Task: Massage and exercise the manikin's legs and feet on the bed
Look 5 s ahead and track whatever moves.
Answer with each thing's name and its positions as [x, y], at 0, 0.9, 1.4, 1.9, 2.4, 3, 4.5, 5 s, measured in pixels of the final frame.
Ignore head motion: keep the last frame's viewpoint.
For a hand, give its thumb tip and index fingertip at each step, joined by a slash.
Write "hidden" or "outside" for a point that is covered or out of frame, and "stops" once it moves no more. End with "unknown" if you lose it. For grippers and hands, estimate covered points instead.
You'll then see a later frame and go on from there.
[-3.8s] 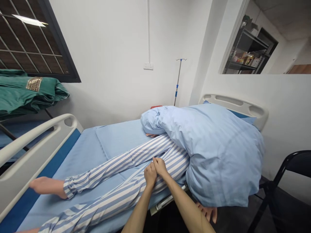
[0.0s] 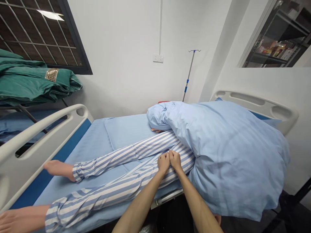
right hand: [170, 150]/[170, 157] [171, 150]/[172, 156] [172, 149]/[173, 156] [175, 146]/[176, 153] [174, 147]/[175, 154] [181, 147]/[182, 153] [82, 186]/[82, 196] [78, 184]/[82, 194]

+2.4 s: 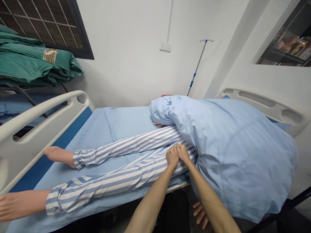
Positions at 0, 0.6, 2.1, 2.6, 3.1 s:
manikin's left leg in striped pajamas: [121, 180] [126, 180] [122, 182] [121, 181] [132, 177]
right hand: [177, 144]/[177, 151] [185, 144]/[184, 150] [83, 175]/[82, 184] [78, 172]/[82, 182] [80, 174]/[81, 180]

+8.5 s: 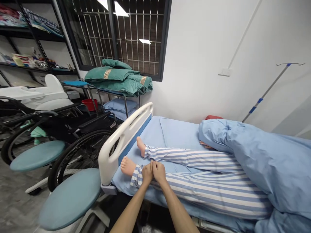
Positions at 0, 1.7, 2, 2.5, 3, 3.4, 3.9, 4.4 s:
right hand: [154, 162]/[151, 170] [160, 162]/[158, 171] [165, 161]/[163, 170] [165, 163]/[163, 171] [171, 160]/[168, 169] [173, 164]/[170, 172] [176, 162]/[173, 171] [184, 163]/[181, 171]

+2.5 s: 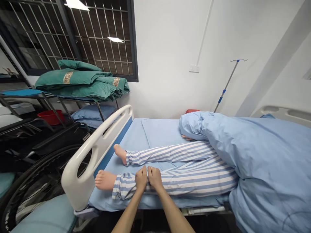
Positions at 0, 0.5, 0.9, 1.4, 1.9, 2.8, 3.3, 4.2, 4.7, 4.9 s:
left hand: [146, 165]/[147, 174] [151, 166]/[153, 174] [154, 163]/[154, 173] [158, 163]/[160, 173] [164, 163]/[165, 172] [168, 167]/[171, 175] [171, 163]/[173, 172] [177, 163]/[178, 172] [178, 166]/[180, 174] [181, 162]/[181, 172]
right hand: [148, 166]/[147, 175] [153, 161]/[152, 172] [156, 164]/[154, 174] [159, 162]/[157, 172] [166, 161]/[164, 170] [171, 163]/[171, 172] [174, 164]/[171, 172] [181, 164]/[179, 173] [181, 165]/[177, 172] [183, 164]/[180, 172]

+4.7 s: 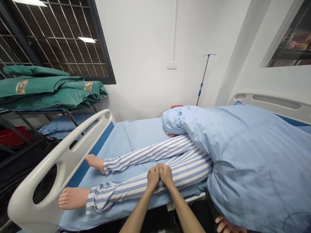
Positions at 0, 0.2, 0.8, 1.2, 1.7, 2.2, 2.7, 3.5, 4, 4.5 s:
left hand: [158, 164]/[160, 172] [160, 160]/[160, 170] [160, 163]/[162, 171] [163, 161]/[166, 167] [163, 159]/[166, 165] [167, 160]/[170, 166] [170, 158]/[173, 165] [175, 158]/[177, 163] [174, 158]/[177, 166] [177, 156]/[180, 164]
right hand: [160, 162]/[158, 170] [162, 161]/[160, 170] [163, 160]/[163, 169] [165, 158]/[165, 167] [168, 159]/[166, 167] [168, 157]/[168, 166] [173, 156]/[172, 165] [178, 154]/[177, 163] [178, 155]/[178, 164] [177, 152]/[179, 161]

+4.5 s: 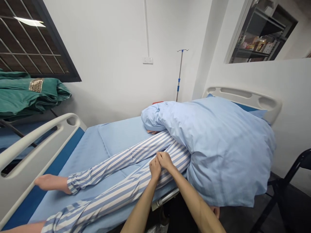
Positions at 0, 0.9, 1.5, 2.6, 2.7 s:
manikin's left leg in striped pajamas: [124, 193] [127, 191] [134, 186] [130, 189] [124, 193]
left hand: [156, 156]/[160, 163] [159, 155]/[162, 162] [163, 151]/[167, 158] [168, 152]/[169, 161] [161, 153]/[162, 163]
right hand: [156, 152]/[158, 160] [161, 150]/[162, 158] [164, 148]/[166, 155] [178, 143]/[178, 150] [178, 144]/[178, 150]

